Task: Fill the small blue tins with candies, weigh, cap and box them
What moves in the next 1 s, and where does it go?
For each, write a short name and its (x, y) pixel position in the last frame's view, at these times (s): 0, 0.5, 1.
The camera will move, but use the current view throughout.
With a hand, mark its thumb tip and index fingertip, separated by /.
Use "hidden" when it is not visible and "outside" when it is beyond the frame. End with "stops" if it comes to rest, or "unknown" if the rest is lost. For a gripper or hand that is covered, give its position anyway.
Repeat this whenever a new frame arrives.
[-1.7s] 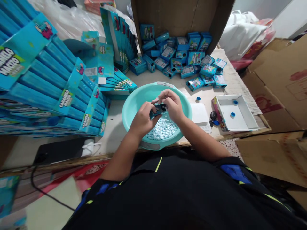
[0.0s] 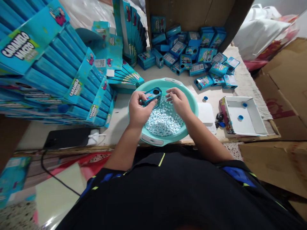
small blue candy tin: (151, 96) (145, 95) (146, 98)
left hand: (155, 101)/(145, 101) (150, 97)/(140, 99) (152, 96)/(140, 87)
right hand: (169, 94)/(163, 95) (150, 136)/(153, 126) unknown

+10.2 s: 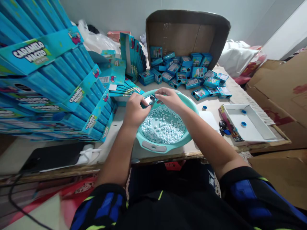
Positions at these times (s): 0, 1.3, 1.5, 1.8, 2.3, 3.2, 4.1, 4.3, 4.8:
small blue candy tin: (149, 101) (153, 100) (175, 77) (220, 99) (212, 110) stops
left hand: (151, 105)/(145, 106) (149, 96)/(140, 89) (150, 99)/(150, 101) (159, 124)/(154, 121) (157, 136)/(156, 132) (177, 109)/(175, 107) (164, 138)/(161, 134) (160, 136)/(160, 134) (167, 113)/(165, 111)
right hand: (154, 95)/(154, 95) (150, 100)/(154, 92) (174, 78)/(181, 76) (223, 97)/(229, 97) (229, 119)/(235, 115) (230, 128)/(236, 125) (230, 131)/(236, 129) (230, 131)/(237, 129) (232, 131)/(232, 130)

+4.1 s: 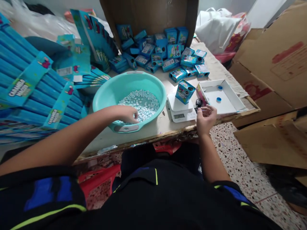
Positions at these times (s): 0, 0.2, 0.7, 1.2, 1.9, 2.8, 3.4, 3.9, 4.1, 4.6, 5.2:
left hand: (138, 125)/(137, 122) (134, 123)/(136, 122) (137, 100)/(137, 99) (184, 79)/(185, 77) (192, 86)/(193, 84) (190, 83)/(193, 85) (190, 81)/(195, 83) (149, 105)/(146, 101) (148, 109)/(148, 108) (149, 119)/(147, 118) unknown
right hand: (199, 109)/(206, 106) (199, 109)/(206, 106) (201, 109)/(202, 108) (202, 108)/(203, 105) (202, 107)/(204, 106) (202, 107)/(203, 107) (202, 108)/(201, 109) (200, 109)/(200, 109) (200, 109)/(200, 110) (198, 109)/(198, 109) (198, 108)/(197, 108)

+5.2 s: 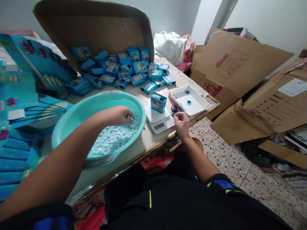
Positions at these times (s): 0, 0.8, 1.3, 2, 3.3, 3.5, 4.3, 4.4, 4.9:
right hand: (175, 116)/(175, 116) (175, 116)/(174, 116) (177, 116)/(176, 116) (176, 118)/(174, 116) (174, 118)/(177, 110) (175, 119)/(177, 111) (176, 117)/(176, 114) (176, 117)/(176, 114) (177, 117)/(178, 112)

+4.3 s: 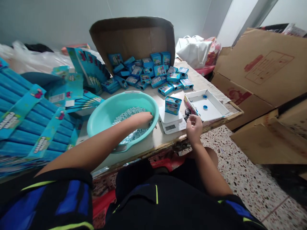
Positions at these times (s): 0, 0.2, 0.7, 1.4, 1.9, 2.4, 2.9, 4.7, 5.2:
small blue candy tin: (173, 105) (173, 105) (173, 105) (173, 105) (173, 105) (173, 105) (173, 105) (169, 111) (113, 140)
left hand: (153, 127)/(151, 125) (151, 126)/(149, 125) (146, 128)/(147, 127) (141, 117)/(142, 116) (176, 98)/(177, 96) (180, 102)/(181, 100) (179, 101)/(179, 99) (105, 118)/(103, 116) (122, 150)/(124, 131)
right hand: (189, 119)/(189, 116) (189, 119)/(189, 116) (190, 119)/(192, 114) (189, 119)/(190, 115) (194, 119)/(192, 115) (193, 120)/(191, 115) (193, 119)/(191, 117) (165, 107)/(171, 105) (112, 140)/(116, 116)

